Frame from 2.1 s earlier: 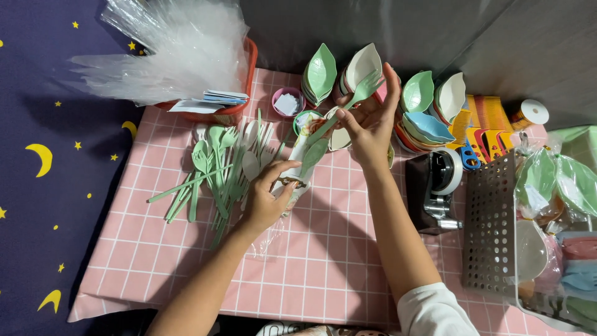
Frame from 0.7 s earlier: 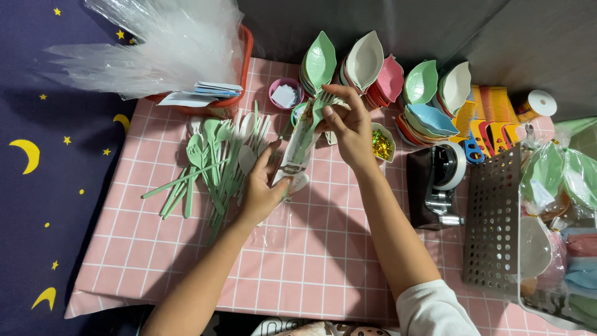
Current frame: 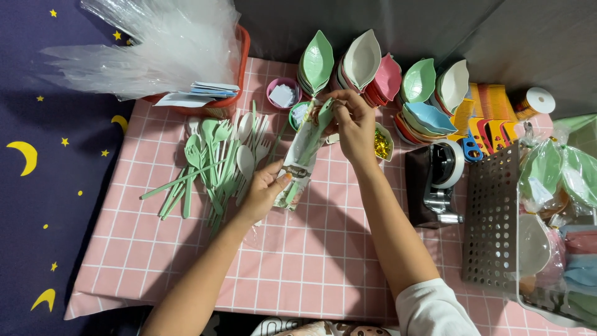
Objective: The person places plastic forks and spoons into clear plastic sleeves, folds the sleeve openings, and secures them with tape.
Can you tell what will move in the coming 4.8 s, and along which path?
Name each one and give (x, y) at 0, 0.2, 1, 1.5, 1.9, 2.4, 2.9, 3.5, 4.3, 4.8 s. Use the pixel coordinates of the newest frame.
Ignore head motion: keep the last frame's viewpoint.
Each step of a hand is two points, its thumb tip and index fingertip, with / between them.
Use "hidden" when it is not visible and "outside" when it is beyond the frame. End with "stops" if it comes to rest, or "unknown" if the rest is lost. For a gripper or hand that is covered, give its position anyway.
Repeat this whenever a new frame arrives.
clear plastic sleeve with floral card: (302, 157) (301, 157) (290, 148) (245, 128) (267, 134) (279, 138) (307, 157) (312, 158) (308, 157) (296, 151)
green plastic fork: (307, 149) (302, 155) (291, 157) (247, 142) (265, 148) (278, 152) (303, 169) (309, 170) (305, 172) (292, 166)
green plastic chopstick: hidden hidden hidden hidden hidden (316, 137) (395, 89) (341, 112) (315, 141) (285, 154)
left hand: (294, 176)/(296, 160) (291, 174)/(292, 157) (284, 170)/(282, 148) (241, 153)/(234, 130) (258, 157)/(251, 138) (264, 164)/(264, 144) (300, 178)/(302, 156) (302, 183)/(309, 163) (295, 182)/(297, 162) (282, 174)/(286, 152)
right hand: (336, 106)/(326, 97) (325, 113)/(317, 99) (315, 120)/(304, 111) (277, 159)/(266, 156) (281, 162)/(281, 155) (314, 146)/(314, 101) (395, 85)/(418, 68) (326, 118)/(375, 54) (324, 109)/(327, 87) (335, 98)/(334, 83)

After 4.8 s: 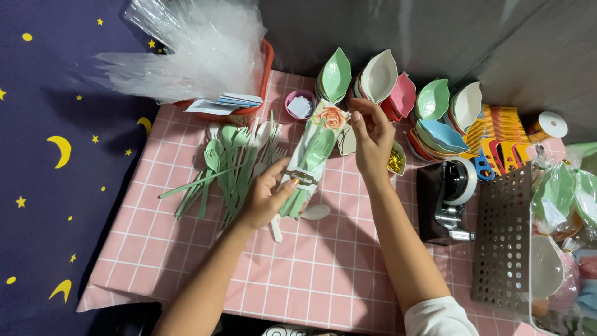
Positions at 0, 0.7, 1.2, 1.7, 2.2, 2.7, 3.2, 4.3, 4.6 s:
clear plastic sleeve with floral card: (312, 161) (263, 143) (268, 142) (291, 146) (303, 153) (307, 155) (309, 160) stops
green plastic fork: (307, 175) (256, 161) (264, 159) (289, 157) (300, 165) hidden hidden (302, 167) (305, 170)
green plastic chopstick: (301, 162) (252, 146) (259, 147) (284, 149) hidden hidden hidden hidden hidden
green plastic chopstick: (200, 181) (257, 174) (292, 169) (302, 183) (393, 118) (368, 89) (339, 104) (321, 120) (323, 122)
left hand: (297, 182)/(301, 161) (249, 165)/(251, 137) (257, 166)/(257, 141) (280, 166)/(277, 143) (290, 178)/(289, 148) (292, 180)/(293, 154) (296, 181)/(298, 155) (296, 178)/(299, 155) (295, 193)/(296, 159)
right hand: (352, 111)/(352, 98) (264, 172)/(259, 166) (304, 174)/(302, 173) (304, 190)/(300, 180) (382, 123)/(419, 69) (363, 83)/(428, 42) (333, 103)/(374, 52) (316, 112)/(344, 63) (316, 111)/(344, 64)

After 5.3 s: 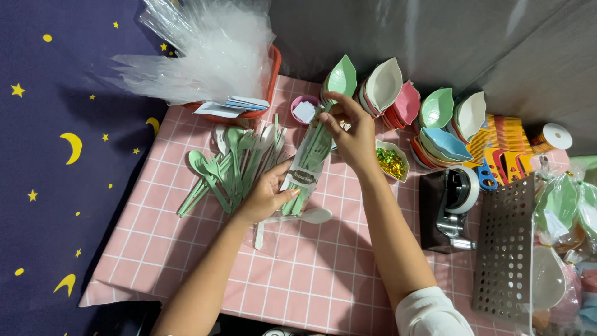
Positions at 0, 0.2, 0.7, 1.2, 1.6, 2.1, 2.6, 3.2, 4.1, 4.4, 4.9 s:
clear plastic sleeve with floral card: (309, 164) (308, 163) (315, 169) (364, 188) (364, 194) (361, 196) (350, 209) (347, 204) (347, 198) (348, 193) (345, 178)
green plastic fork: (308, 173) (307, 173) (315, 178) (363, 195) (365, 203) (361, 203) (352, 218) (346, 213) (345, 206) (346, 199) (344, 190)
green plastic chopstick: (310, 146) (304, 152) (310, 161) hidden hidden hidden hidden hidden hidden hidden hidden
left hand: (296, 192)/(295, 158) (299, 192)/(295, 158) (311, 195)/(308, 158) (368, 188)/(362, 168) (367, 192)/(365, 170) (367, 190)/(364, 169) (360, 178)/(360, 157) (353, 183)/(351, 164) (365, 186)/(364, 178) (360, 184)/(364, 174) (357, 167)/(352, 149)
right hand: (320, 114)/(327, 94) (316, 113)/(320, 101) (319, 130)/(319, 115) (373, 151)/(376, 134) (377, 154)/(375, 142) (380, 153)/(384, 141) (361, 164)/(365, 155) (376, 155)/(374, 155) (376, 154)/(377, 148) (388, 150)/(395, 150) (360, 163)/(377, 151)

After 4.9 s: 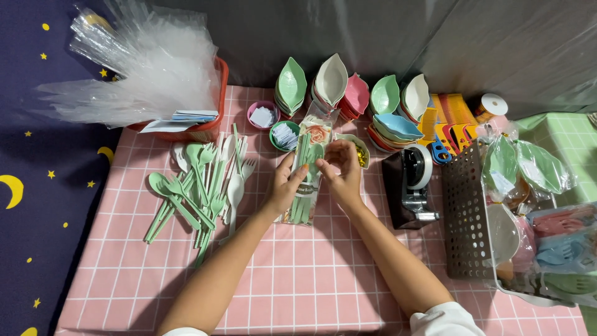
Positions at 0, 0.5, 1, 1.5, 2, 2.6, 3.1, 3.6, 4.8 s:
clear plastic sleeve with floral card: (306, 175) (309, 175) (311, 173) (312, 173) (313, 174) (315, 181) (313, 185) (312, 184) (311, 214)
green plastic fork: (307, 186) (309, 185) (312, 183) (312, 184) (313, 187) (314, 192) (312, 195) (311, 193) (309, 225)
left hand: (313, 161)/(308, 145) (306, 167)/(301, 150) (307, 165)/(307, 148) (305, 166)/(305, 148) (306, 166)/(305, 150) (309, 174)/(313, 161) (306, 175)/(313, 160) (306, 174)/(312, 163) (321, 175)/(314, 156)
right hand: (317, 157)/(332, 143) (320, 154)/(326, 140) (326, 151)/(326, 137) (321, 160)/(318, 152) (326, 158)/(323, 143) (329, 159)/(323, 136) (332, 156)/(318, 146) (343, 147)/(336, 126) (333, 140)/(334, 139)

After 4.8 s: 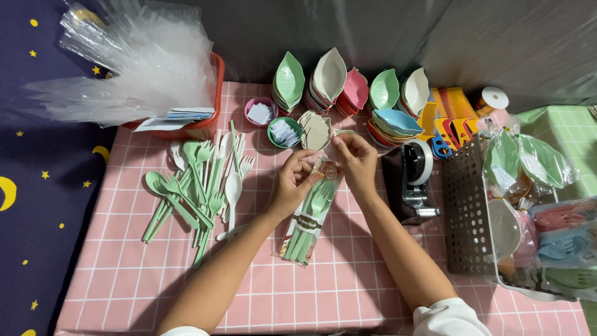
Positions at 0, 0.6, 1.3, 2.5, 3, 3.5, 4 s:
clear plastic sleeve with floral card: (312, 211) (325, 213) (319, 219) (320, 220) (326, 230) (330, 229) (327, 223)
green plastic fork: (309, 222) (326, 225) (322, 232) (323, 232) (328, 242) (333, 242) (327, 236)
left hand: (321, 172)/(313, 152) (323, 173)/(332, 157) (299, 169)/(316, 160) (297, 167)/(310, 164) (314, 181)/(319, 175) (315, 179)/(324, 176) (314, 173)/(320, 176)
right hand: (332, 136)/(334, 135) (341, 143)/(353, 117) (326, 152)/(321, 145) (328, 168)/(318, 163) (342, 178)/(333, 176) (337, 176)/(334, 176) (337, 173)/(335, 178)

